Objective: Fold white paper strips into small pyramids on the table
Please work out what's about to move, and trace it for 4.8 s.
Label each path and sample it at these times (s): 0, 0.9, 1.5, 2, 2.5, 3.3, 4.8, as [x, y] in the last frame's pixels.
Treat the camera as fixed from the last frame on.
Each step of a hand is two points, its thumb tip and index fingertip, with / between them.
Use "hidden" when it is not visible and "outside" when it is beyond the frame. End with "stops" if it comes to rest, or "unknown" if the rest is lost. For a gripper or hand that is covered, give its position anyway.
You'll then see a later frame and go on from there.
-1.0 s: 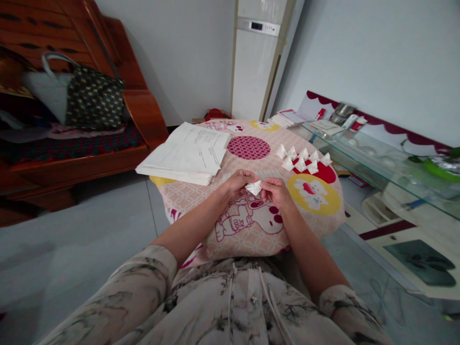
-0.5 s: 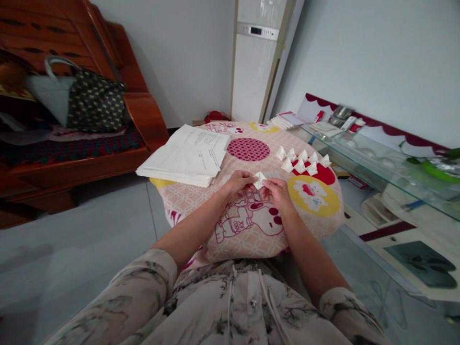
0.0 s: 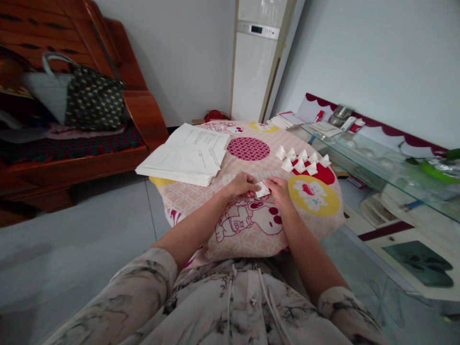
small folded white paper: [262, 190] [263, 188] [260, 178] [259, 180] [259, 180] [256, 193] [254, 190]
left hand: [262, 190]/[257, 191] [257, 184]/[254, 185] [260, 177]/[253, 183] [261, 183]/[255, 188] [260, 182]/[259, 177] [249, 190]/[254, 189] [247, 187]/[245, 191]
right hand: [263, 180]/[265, 186] [265, 179]/[266, 185] [264, 177]/[263, 184] [262, 180]/[264, 188] [262, 180]/[264, 188] [263, 192]/[256, 191] [259, 189]/[260, 193]

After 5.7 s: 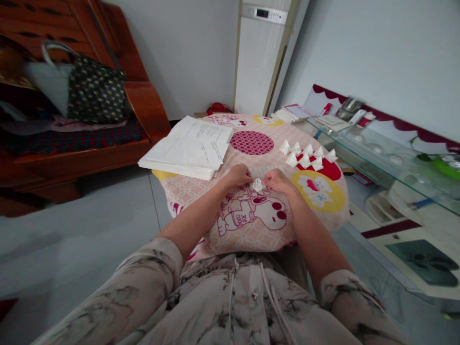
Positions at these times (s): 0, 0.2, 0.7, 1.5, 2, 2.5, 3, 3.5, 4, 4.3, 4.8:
small folded white paper: [257, 185] [258, 185] [258, 185] [259, 186] [258, 186] [259, 185] [260, 181] [258, 184] [260, 183] [264, 178] [261, 171]
left hand: [250, 180]/[248, 184] [250, 181]/[248, 184] [250, 181]/[252, 181] [249, 181]/[256, 185] [249, 181]/[256, 181] [256, 182]/[253, 186] [260, 180]/[255, 183] [259, 183]/[254, 186] [257, 183]/[253, 184] [257, 178]/[256, 179] [260, 172]/[257, 174]
right hand: [264, 183]/[266, 187] [263, 184]/[266, 187] [265, 183]/[264, 185] [264, 186]/[264, 185] [262, 185]/[265, 186] [260, 181]/[264, 183] [263, 176]/[269, 183] [256, 177]/[261, 183] [260, 177]/[263, 184] [264, 172]/[265, 179] [262, 177]/[264, 183]

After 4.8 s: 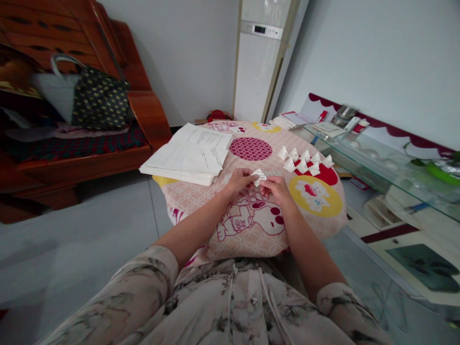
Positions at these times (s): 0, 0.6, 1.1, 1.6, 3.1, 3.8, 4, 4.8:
small folded white paper: [259, 176] [260, 180] [260, 184] stops
left hand: [259, 177]/[255, 180] [255, 180]/[258, 182] [256, 186]/[257, 185] [251, 191]/[254, 190] [249, 185]/[246, 186] [252, 185]/[246, 187] stops
right hand: [260, 182]/[263, 188] [262, 182]/[260, 181] [266, 187]/[259, 183] [259, 192]/[258, 195] [263, 188]/[263, 191] [261, 188]/[263, 192] [262, 188]/[262, 192] [266, 189]/[264, 190]

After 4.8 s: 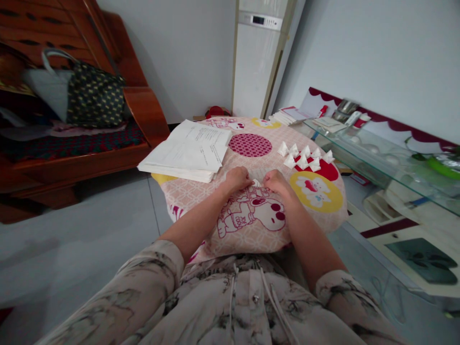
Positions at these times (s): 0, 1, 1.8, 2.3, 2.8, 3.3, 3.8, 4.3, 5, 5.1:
small folded white paper: [257, 183] [258, 182] [262, 176] [261, 180] [258, 181] [258, 180] [257, 177] [256, 182] [258, 170] [256, 173]
left hand: [252, 183]/[246, 182] [255, 184]/[253, 182] [258, 178]/[253, 181] [258, 184]/[255, 185] [255, 188]/[252, 188] [255, 179]/[252, 182] [259, 176]/[248, 180] [258, 178]/[252, 183] [259, 171]/[255, 175] [256, 167]/[254, 174]
right hand: [266, 186]/[264, 187] [258, 186]/[264, 190] [263, 181]/[271, 187] [261, 185]/[269, 187] [259, 186]/[266, 189] [260, 184]/[267, 187] [259, 182]/[261, 188] [257, 182]/[260, 189] [258, 176]/[262, 184] [256, 177]/[263, 186]

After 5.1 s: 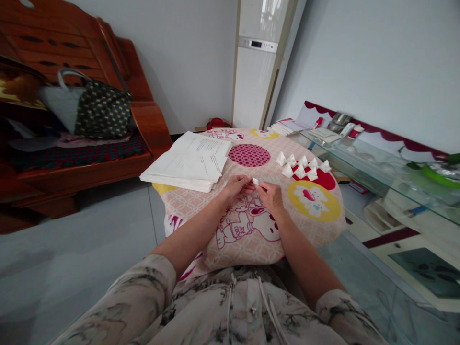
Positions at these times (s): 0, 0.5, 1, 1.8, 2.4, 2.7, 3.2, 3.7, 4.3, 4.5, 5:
left hand: [255, 176]/[253, 183] [253, 177]/[250, 183] [252, 177]/[249, 182] [252, 192]/[251, 185] [245, 191]/[251, 186] [249, 189]/[251, 186] [249, 185]/[251, 186] [244, 182]/[248, 182] [242, 184]/[245, 183] [244, 184]/[246, 184] [249, 183]/[252, 184]
right hand: [255, 186]/[262, 195] [251, 187]/[260, 195] [251, 186]/[256, 192] [260, 190]/[258, 189] [257, 191]/[251, 184] [254, 187]/[251, 187] [258, 186]/[253, 188] [264, 187]/[260, 187] [267, 185]/[265, 186] [267, 185]/[263, 181] [260, 186]/[259, 183]

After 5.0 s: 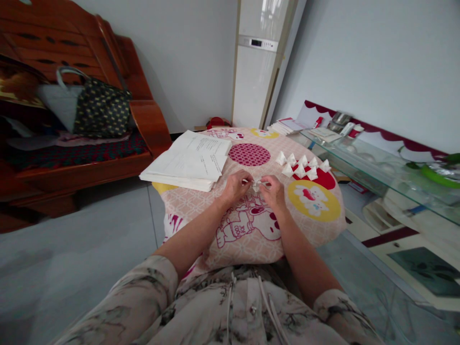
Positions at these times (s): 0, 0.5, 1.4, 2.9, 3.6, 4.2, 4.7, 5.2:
right hand: [261, 185]/[259, 183] [260, 185]/[257, 185] [260, 186]/[254, 187] [254, 191]/[251, 193] [259, 182]/[256, 187] [260, 183]/[258, 189] [261, 182]/[257, 186] [259, 186]/[253, 184]

